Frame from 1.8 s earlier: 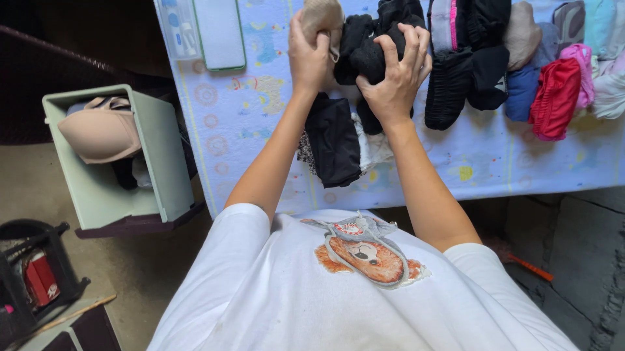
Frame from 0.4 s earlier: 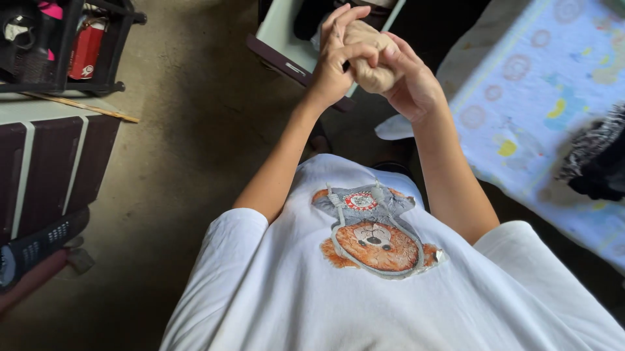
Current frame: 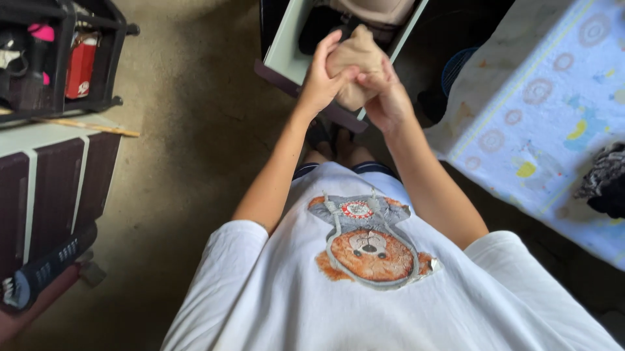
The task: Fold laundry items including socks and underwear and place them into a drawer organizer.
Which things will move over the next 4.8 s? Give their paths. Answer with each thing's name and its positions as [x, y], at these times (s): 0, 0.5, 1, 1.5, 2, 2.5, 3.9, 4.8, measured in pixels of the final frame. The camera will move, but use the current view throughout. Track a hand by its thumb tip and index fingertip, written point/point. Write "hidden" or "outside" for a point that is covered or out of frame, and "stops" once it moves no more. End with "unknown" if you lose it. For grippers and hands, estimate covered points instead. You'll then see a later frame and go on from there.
beige rolled socks: [355, 66] [325, 50] [342, 23] [255, 22] stops
pale green plastic drawer with purple front: [327, 54] [327, 54] [327, 54] [356, 48] [315, 25] [314, 22] [276, 1] [276, 1]
left hand: [357, 69]/[342, 28] [309, 30]/[309, 7] [322, 17]/[326, 5] [309, 16]/outside outside outside [459, 171]/[459, 165] outside
right hand: [361, 76]/[367, 44] [329, 50]/[334, 43] [344, 30]/[351, 25] [391, 57]/[402, 43] [360, 45]/[372, 29] [360, 37]/[369, 21] [490, 208]/[490, 197] outside

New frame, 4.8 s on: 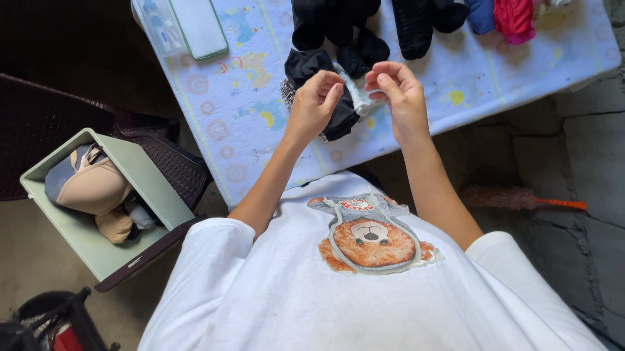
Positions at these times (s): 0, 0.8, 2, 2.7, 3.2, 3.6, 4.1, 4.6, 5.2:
large black rolled garment: hidden outside [343, 13] [343, 13] [343, 13] [343, 13] hidden hidden hidden
black folded socks with open cuff: hidden [291, 14] [261, 17] [282, 92] [240, 154] [204, 244] [175, 259] [154, 225] [164, 212]
black folded socks: hidden hidden [297, 55] [315, 51] [267, 104] [215, 180] [191, 214] [182, 195] [179, 180]
left hand: [341, 85]/[340, 83] [330, 40]/[327, 42] [278, 30]/[253, 20] [274, 88]/[295, 68] [246, 150]/[235, 134] [212, 237]/[196, 220] [178, 253]/[176, 239] [159, 219]/[155, 215] [168, 211]/[161, 207]
right hand: [382, 76]/[377, 69] [342, 20]/outside [335, 46]/[329, 43] [321, 62]/[308, 57] [266, 88]/[254, 110] [205, 181]/[199, 178] [184, 215]/[178, 200] [181, 198]/[182, 188] [176, 181]/[179, 170]

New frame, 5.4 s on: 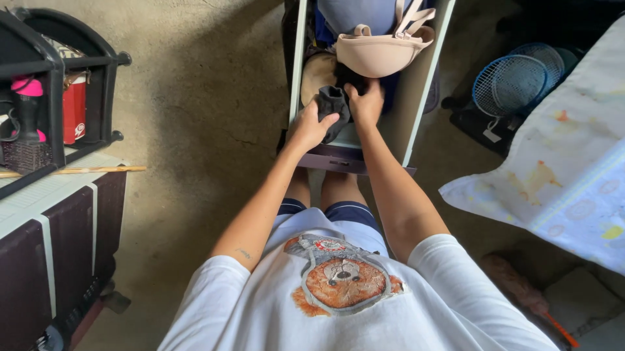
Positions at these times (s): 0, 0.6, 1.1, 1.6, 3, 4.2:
beige padded bra: [383, 54] [383, 54] [383, 54] [383, 54] [325, 42] [332, 37]
black folded socks with open cuff: [332, 110] [337, 92] [344, 109] [337, 108] [323, 121] [323, 121]
left hand: [337, 116]/[326, 98] [336, 87]/[328, 76] [326, 110]/[335, 90] [324, 107]/[325, 100] [302, 16]/[285, 16] [311, 59]/[292, 24]
right hand: [347, 84]/[360, 76] [355, 94]/[339, 98] [349, 103]/[357, 105] [348, 88]/[357, 83] [329, 61]/[349, 27] [371, 70]/[370, 39]

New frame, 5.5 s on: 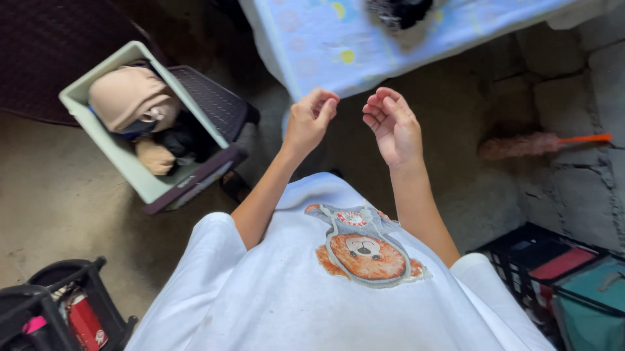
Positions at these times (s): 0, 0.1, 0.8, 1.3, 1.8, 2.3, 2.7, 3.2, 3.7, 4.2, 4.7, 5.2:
black rolled socks: hidden hidden hidden outside outside outside outside outside [279, 104] [212, 140] [182, 132] [166, 117]
black folded socks: hidden hidden hidden outside outside outside outside outside [281, 70] [218, 115] [208, 105] [204, 96]
left hand: [334, 100]/[336, 100] [354, 94]/[356, 95] [398, 14]/[398, 17] outside outside outside outside outside [289, 92]/[261, 98] [230, 127]/[204, 140] [194, 126]/[176, 136] [206, 143]/[196, 128]
right hand: [388, 100]/[381, 93] [416, 97]/[409, 89] outside outside outside outside outside outside [283, 72]/[276, 72] [234, 123]/[225, 103] [219, 115]/[212, 102] [211, 109]/[215, 94]

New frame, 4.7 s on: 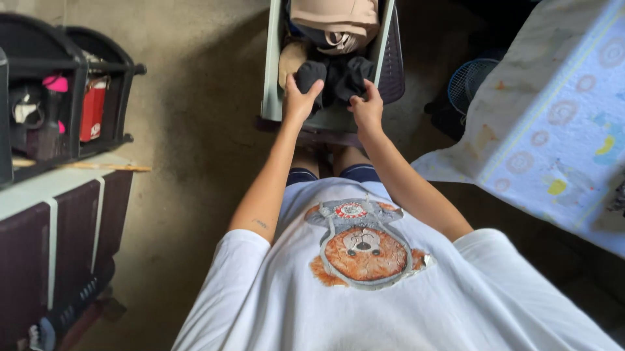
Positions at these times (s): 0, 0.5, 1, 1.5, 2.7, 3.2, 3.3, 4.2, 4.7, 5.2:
black rolled socks: [310, 78] [316, 59] [321, 58] [313, 54] [280, 38] [281, 49] [280, 50] hidden hidden hidden
black folded socks: [352, 78] [354, 63] [351, 57] [342, 50] [327, 47] [327, 57] [328, 59] hidden hidden hidden
left hand: [321, 82]/[296, 71] [319, 108]/[326, 89] [325, 98]/[330, 94] [310, 99]/[319, 86] [321, 50]/[309, 32] [315, 62]/[326, 46] [311, 68]/[324, 47] [393, 127]/[401, 113] [533, 217]/[540, 207] outside
right hand: [352, 95]/[357, 78] [347, 79]/[362, 69] [351, 67]/[361, 54] [333, 77]/[342, 56] [328, 80]/[322, 77] [316, 82]/[325, 68] [318, 85]/[324, 75] [451, 171]/[454, 163] [596, 274]/[597, 269] outside

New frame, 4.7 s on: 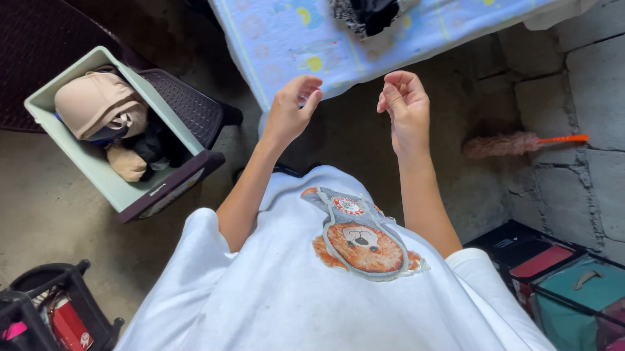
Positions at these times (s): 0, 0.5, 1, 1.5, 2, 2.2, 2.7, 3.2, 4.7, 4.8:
tightly rolled black socks: hidden hidden outside outside outside outside [287, 7] [248, 38] [172, 154] [172, 154]
black balled socks: hidden hidden outside outside outside outside outside [278, 18] [190, 138] [183, 140]
left hand: [320, 92]/[319, 82] [386, 25]/[384, 18] outside outside outside outside outside [266, 21]/[253, 21] [181, 141]/[173, 144] [181, 140]/[173, 144]
right hand: [386, 85]/[387, 80] [443, 15]/outside outside outside outside outside outside outside [196, 139]/[178, 118] [197, 149]/[161, 125]

